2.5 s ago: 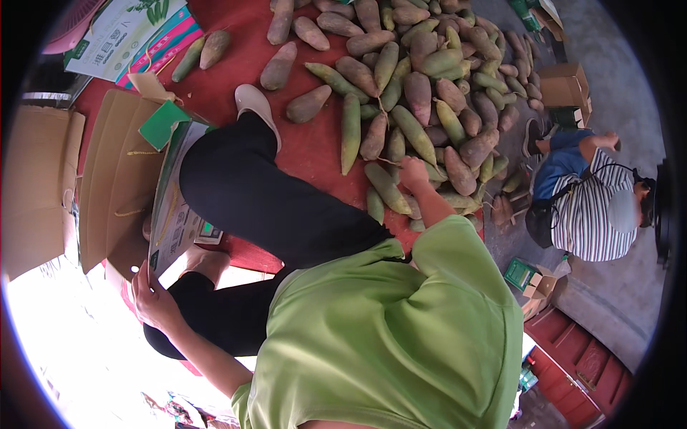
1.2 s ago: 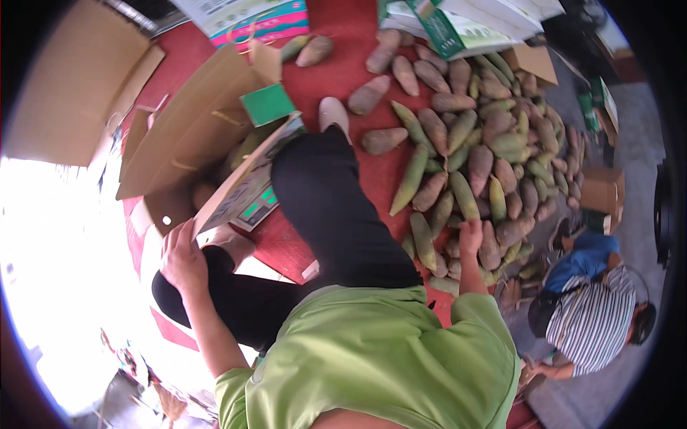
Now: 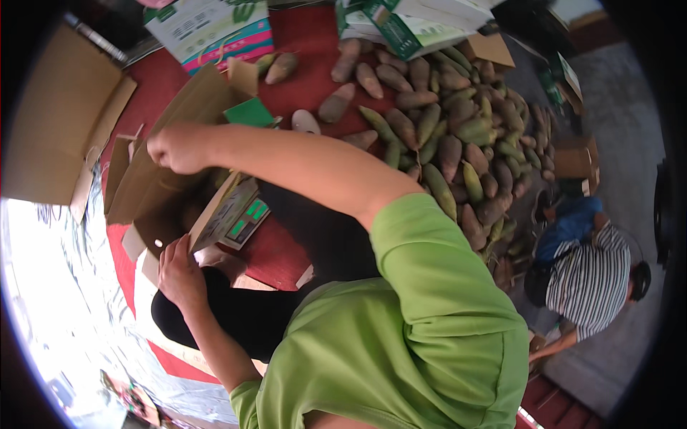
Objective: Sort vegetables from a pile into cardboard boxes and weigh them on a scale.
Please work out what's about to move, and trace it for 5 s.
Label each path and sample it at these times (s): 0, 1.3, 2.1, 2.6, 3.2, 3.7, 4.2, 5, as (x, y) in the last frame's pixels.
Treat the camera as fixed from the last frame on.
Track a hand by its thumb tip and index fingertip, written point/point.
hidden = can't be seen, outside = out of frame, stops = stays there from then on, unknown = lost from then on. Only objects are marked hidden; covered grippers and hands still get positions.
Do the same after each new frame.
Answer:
long green radish with root tail: (427, 123) (427, 123) (427, 129) (329, 62) (207, 175) stops
left hand: (184, 252)/(184, 237) (183, 264)/(181, 243) (191, 252)/(189, 239) (193, 249)/(191, 237) (188, 252)/(187, 238) (180, 254)/(177, 240) (175, 261)/(168, 248) (190, 261)/(184, 245)
right hand: (159, 167)/(156, 163) (409, 143)/(417, 146) (447, 139)/(443, 143) (391, 63)/(399, 78) (206, 94)/(206, 91) (395, 164)/(393, 166) (404, 195)/(408, 191) (397, 178)/(409, 168)

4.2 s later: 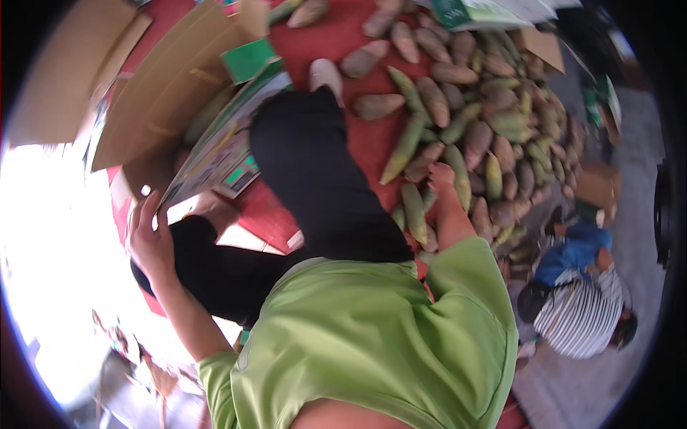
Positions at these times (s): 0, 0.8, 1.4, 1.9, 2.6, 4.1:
green and white cardboard gift box: (193, 129) (190, 124) (179, 137) (176, 143) (198, 124) (195, 132)
plump brownish radish: (423, 163) (418, 168) (382, 47) (164, 96) (215, 136) (215, 136)
left hand: (159, 208)/(153, 193) (174, 209)/(170, 192) (179, 210)/(173, 192) (181, 208)/(175, 191) (167, 206)/(164, 192) (154, 200)/(147, 192)
right hand: (423, 172)/(427, 169) (420, 153)/(435, 145) (422, 50)/(439, 26) (167, 99)/(155, 59) (412, 118)/(410, 113) (457, 210)/(459, 216)

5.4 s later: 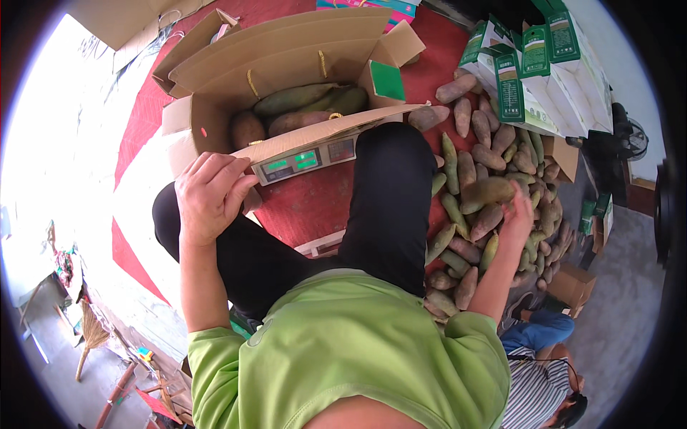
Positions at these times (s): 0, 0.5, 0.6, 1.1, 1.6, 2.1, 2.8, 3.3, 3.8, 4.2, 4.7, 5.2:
green and white cardboard gift box: (290, 105) (292, 102) (295, 101) (296, 102) (304, 108) (302, 109) (309, 101) (299, 96) (263, 92) (143, 151) (144, 299) (191, 315)
thick yellow-green radish: (486, 194) (409, 35) (355, 42) (313, 92) (313, 92) (313, 92) (313, 92) (313, 92) (313, 92) (313, 92) (313, 92) hidden
left hand: (258, 177)/(245, 163) (253, 173)/(245, 162) (254, 172)/(245, 161) (246, 170)/(237, 160) (245, 154)/(240, 145) (238, 157)/(233, 147) (245, 157)/(245, 134) (258, 147)/(259, 141) (206, 137)/(201, 134) (118, 214)/(115, 212) (148, 346)/(147, 343) (161, 351)/(157, 347)
right hand: (521, 193)/(516, 197) (522, 8)/outside outside (372, 39)/(366, 30) (424, 200)/(423, 198) (405, 221)/(402, 225) (453, 116)/(452, 108) (359, 17)/outside outside (141, 36)/(140, 20) (126, 247)/(125, 242) (151, 279)/(151, 270)

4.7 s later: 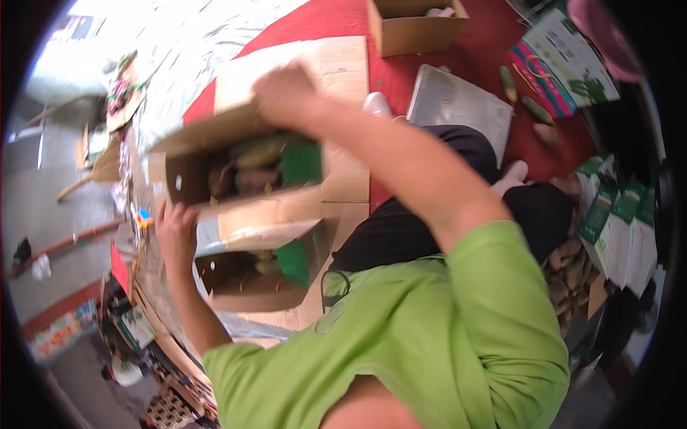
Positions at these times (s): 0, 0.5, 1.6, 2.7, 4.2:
green and white cardboard gift box: (238, 166) (246, 211) hidden hidden hidden
green and white cardboard gift box: (642, 236) (642, 236) (642, 236) (642, 236) (651, 250)
right hand: (269, 104)/(267, 99) (267, 152)/(271, 145) (562, 223)/(564, 218) (604, 211)/(610, 209) (651, 207)/(658, 206)

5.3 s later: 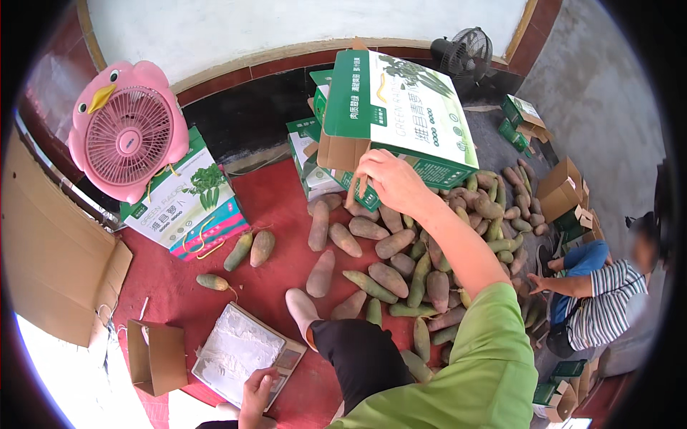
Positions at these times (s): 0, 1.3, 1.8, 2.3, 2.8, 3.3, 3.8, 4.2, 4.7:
green and white cardboard gift box: (399, 116) (427, 159) (180, 388) (190, 412) outside (210, 368) (204, 356) (206, 361) (208, 365)
left hand: (269, 375)/(275, 372) (247, 404)/(247, 397) (187, 420)/(146, 416) outside outside/(228, 427) outside/(194, 422) (197, 422)/(193, 417) (200, 426)/(195, 420) (207, 428)/(204, 420)
right hand: (374, 178)/(363, 174) (469, 57)/(474, 64) (136, 337)/(144, 303) (180, 356)/(179, 341) (210, 314)/(212, 295) (291, 289)/(289, 276) (419, 356)/(422, 352) (424, 380)/(433, 364) (428, 369)/(434, 357)

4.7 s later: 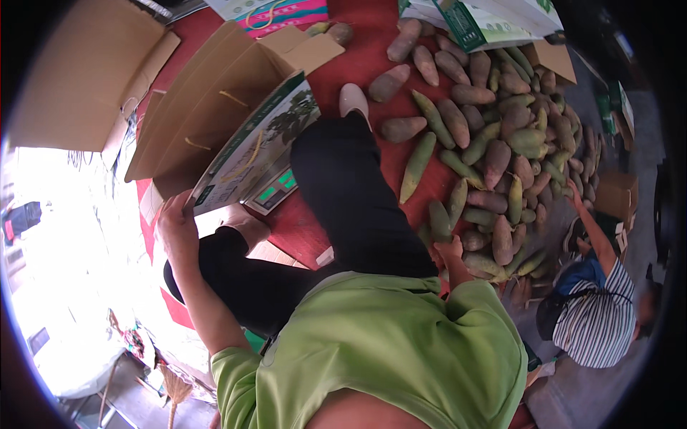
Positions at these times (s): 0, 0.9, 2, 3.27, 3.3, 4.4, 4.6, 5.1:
green and white cardboard gift box: (225, 129) (208, 149) (227, 139) (213, 146) (212, 148) (198, 165) (202, 171) (202, 163)
medium green radish: (440, 222) (217, 96) hidden hidden hidden hidden hidden hidden
long green radish: (418, 166) (418, 166) (418, 166) (432, 105) (430, 97) hidden hidden hidden
left hand: (189, 202)/(190, 191) (190, 205)/(196, 196) (191, 213)/(192, 199) (203, 217)/(201, 203) (204, 216)/(202, 203) (224, 195)/(223, 197) (221, 193)/(219, 192) (212, 200)/(215, 195)
right hand: (439, 244)/(450, 236) (278, 91)/(265, 61) (424, 139)/(427, 135) (446, 146)/(453, 130) (446, 138)/(453, 119) (342, 2)/outside (373, 60)/(378, 46) (362, 187)/(366, 168)

